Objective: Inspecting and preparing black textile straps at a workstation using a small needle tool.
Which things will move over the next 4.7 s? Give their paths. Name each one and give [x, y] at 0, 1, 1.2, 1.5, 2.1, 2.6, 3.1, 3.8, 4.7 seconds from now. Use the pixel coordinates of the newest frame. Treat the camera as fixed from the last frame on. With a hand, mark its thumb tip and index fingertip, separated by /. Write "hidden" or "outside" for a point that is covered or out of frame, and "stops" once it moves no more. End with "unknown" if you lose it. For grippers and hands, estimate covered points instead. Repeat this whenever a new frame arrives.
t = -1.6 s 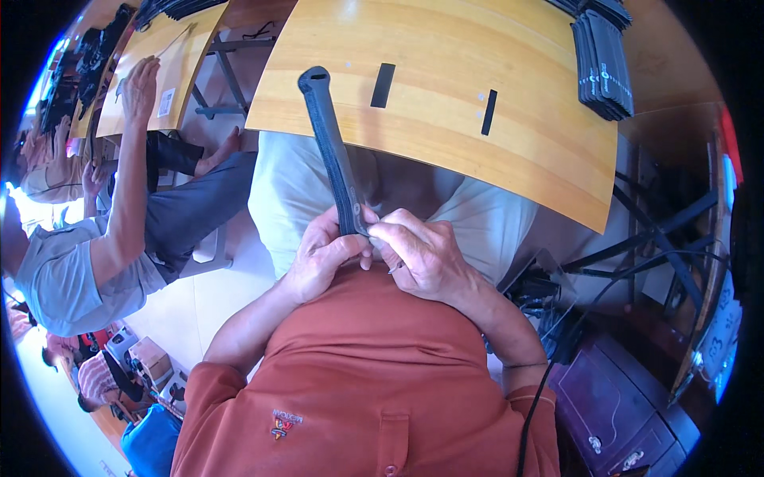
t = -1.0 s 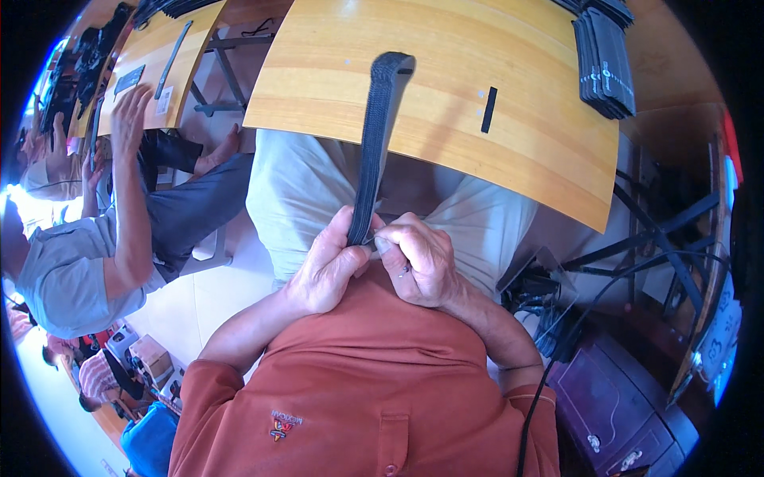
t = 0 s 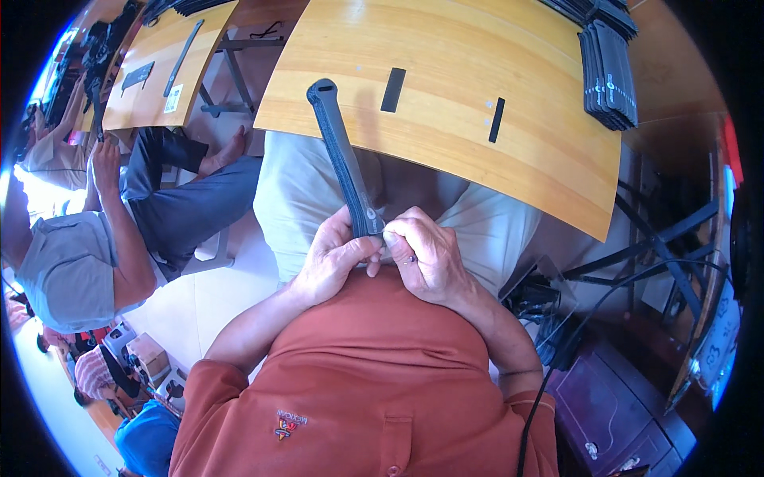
bundle of black straps: [345, 163] [321, 165] [313, 162] [320, 195] [289, 178] [289, 163] [288, 148] [249, 139] [263, 139]
small metal needle tool: [412, 258] [407, 262] [398, 239] hidden hidden hidden hidden hidden hidden
left hand: [376, 241]/[376, 231] [366, 242]/[376, 232] [356, 251]/[365, 244] [338, 287]/[351, 283] [315, 247]/[325, 246] [302, 215]/[328, 221] [308, 201]/[331, 204] [306, 175]/[333, 163] [300, 202]/[321, 203]
right hand: [390, 238]/[390, 232] [368, 244]/[365, 234] [357, 215]/[354, 207] outside outside [341, 20]/[351, 18] [329, 24]/[341, 11] [328, 181]/[313, 157] [304, 204]/[297, 184]

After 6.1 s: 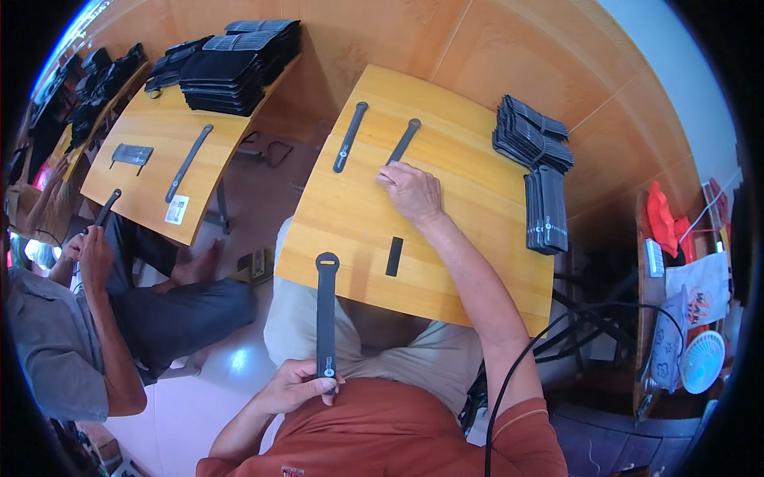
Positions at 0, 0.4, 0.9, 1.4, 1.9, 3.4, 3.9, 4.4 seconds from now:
bundle of black straps: [326, 320] [322, 314] [294, 313] [294, 291] [303, 302] [299, 341] [302, 355] [302, 339]
black strap with white logo: [401, 147] [381, 143] [376, 139] [373, 145] stops
small metal needle tool: hidden hidden hidden [377, 239] [372, 334] [375, 339] [372, 338] [370, 344]
left hand: [331, 382]/[340, 383] [332, 377]/[342, 374] [339, 366]/[344, 358] [346, 340]/[349, 321] [358, 338]/[357, 313] [364, 342]/[357, 320] [363, 343]/[356, 323] [362, 346]/[360, 330]
right hand: [384, 177]/[385, 173] [374, 176]/[375, 174] [368, 170]/[369, 166] [379, 251]/[375, 238] [371, 341]/[368, 322] [386, 350]/[384, 334] [385, 346]/[383, 330] [383, 344]/[375, 328]

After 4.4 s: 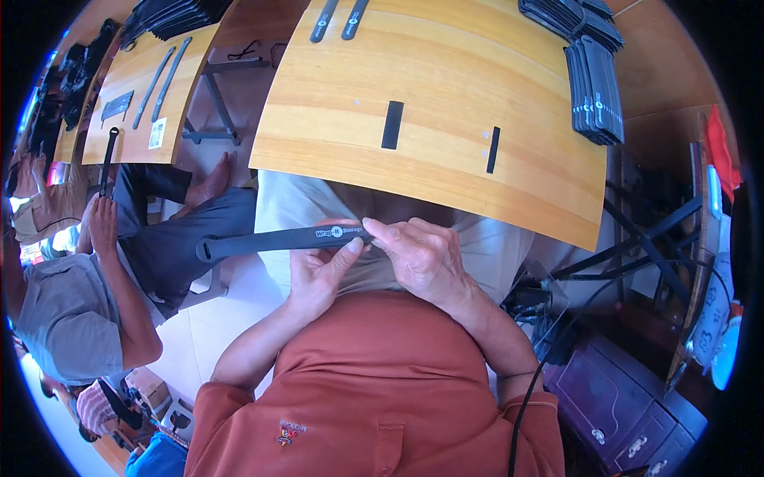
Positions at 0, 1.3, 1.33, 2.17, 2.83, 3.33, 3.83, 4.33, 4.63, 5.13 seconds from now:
bundle of black straps: [284, 240] [305, 203] [305, 202] [324, 186] [295, 219] [297, 207] [311, 201] [308, 199] stops
black strap with white logo: hidden hidden hidden hidden outside [421, 19] [421, 15] [404, 8] [393, 4] outside
small metal needle tool: [369, 242] hidden hidden hidden hidden hidden hidden [383, 48] [379, 41] hidden
left hand: [359, 245]/[357, 224] [363, 276]/[373, 258] [364, 276]/[373, 258] [343, 279]/[353, 273] [302, 286]/[312, 291] [286, 260]/[313, 272] [297, 255]/[323, 269] [296, 256]/[322, 269] [296, 255]/[323, 267] [293, 251]/[319, 264]
right hand: [387, 241]/[373, 221] [375, 278]/[368, 267] [375, 278]/[370, 267] [340, 296]/[340, 276] outside [471, 14]/[479, 10] [423, 46]/[421, 41] [384, 51]/[397, 44] [376, 43]/[388, 39] [357, 38]/[360, 32]

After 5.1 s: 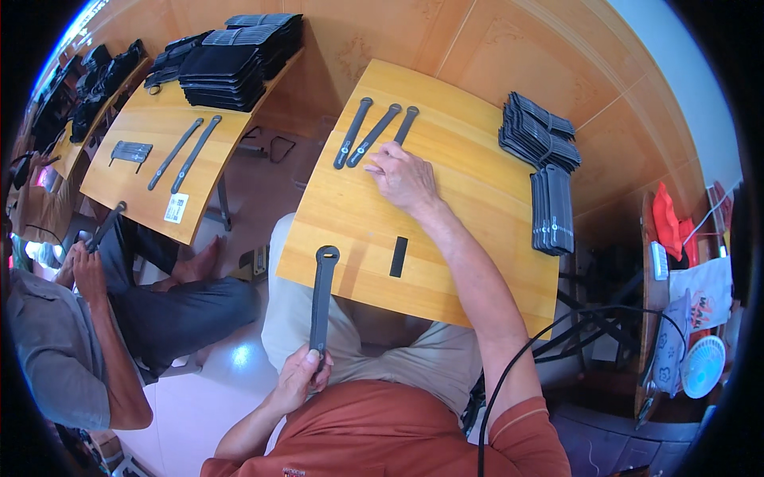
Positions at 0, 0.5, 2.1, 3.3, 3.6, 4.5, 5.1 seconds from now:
bundle of black straps: [321, 305] [320, 305] [323, 304] [309, 323] [313, 324] [319, 328] [314, 333]
black strap with white logo: [401, 136] [401, 136] [403, 138] [411, 166] stops
left hand: [310, 351]/[329, 362] [311, 350]/[329, 361] [316, 350]/[335, 359] [361, 347]/[363, 321] [366, 347]/[367, 321] [374, 347]/[374, 320] [377, 347]/[372, 321]
right hand: [372, 170]/[374, 163] [377, 170]/[365, 169] [386, 177]/[379, 166] [392, 358]/[387, 345] [395, 358]/[391, 345] [400, 356]/[396, 342] [403, 355]/[397, 342]

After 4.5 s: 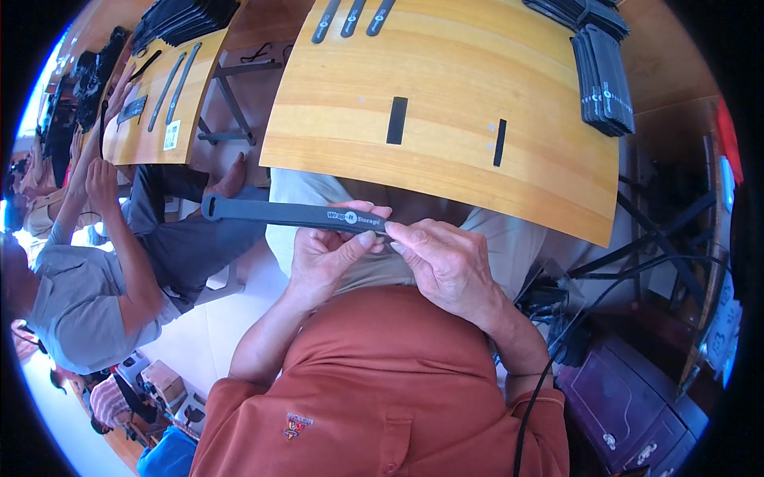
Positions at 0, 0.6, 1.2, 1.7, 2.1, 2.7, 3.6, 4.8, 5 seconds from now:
bundle of black straps: [296, 215] [294, 222] [295, 240] [304, 249] [305, 246] [329, 273] [311, 233] [356, 221] [365, 209]
black strap with white logo: hidden hidden hidden hidden hidden hidden hidden [375, 261] [374, 236]
left hand: [368, 236]/[367, 201] [374, 235]/[368, 203] [374, 234]/[363, 205] [378, 234]/[369, 206] [376, 233]/[367, 208] [381, 232]/[377, 211] [386, 258]/[377, 239] [372, 298]/[378, 293] [358, 288]/[365, 291]
right hand: [404, 247]/[393, 228] [412, 247]/[399, 229] [413, 245]/[396, 223] [415, 247]/[399, 223] [405, 236]/[396, 221] [412, 239]/[399, 215] [418, 254]/[395, 238] [414, 226]/[418, 222] [409, 222]/[411, 220]

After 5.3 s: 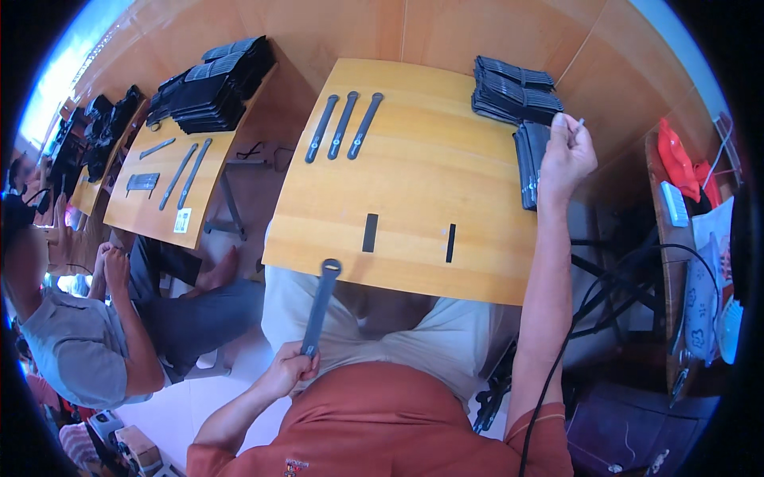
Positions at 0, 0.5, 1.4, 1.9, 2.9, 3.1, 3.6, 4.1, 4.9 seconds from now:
bundle of black straps: [319, 310] [305, 310] [302, 295] [294, 297] [294, 311] [292, 311] [291, 311] [290, 313] [292, 331]
black strap with white logo: [578, 124] [411, 136] [394, 126] [391, 134] stops
small metal needle tool: hidden hidden hidden [365, 274] [359, 326] [358, 327] [358, 325] stops
left hand: [310, 365]/[314, 367] [312, 364]/[317, 363] [311, 335]/[336, 339] [330, 322]/[341, 314] [342, 324]/[340, 304] [340, 323]/[339, 303] [338, 322]/[336, 302] [338, 323]/[335, 305] [345, 324]/[337, 309]
right hand: [556, 112]/[551, 112] [413, 169]/[412, 168] [385, 168]/[392, 157] [371, 280]/[368, 269] [371, 332]/[363, 321] [372, 332]/[364, 322] [372, 331]/[364, 319] [376, 331]/[364, 320] [380, 331]/[367, 313]

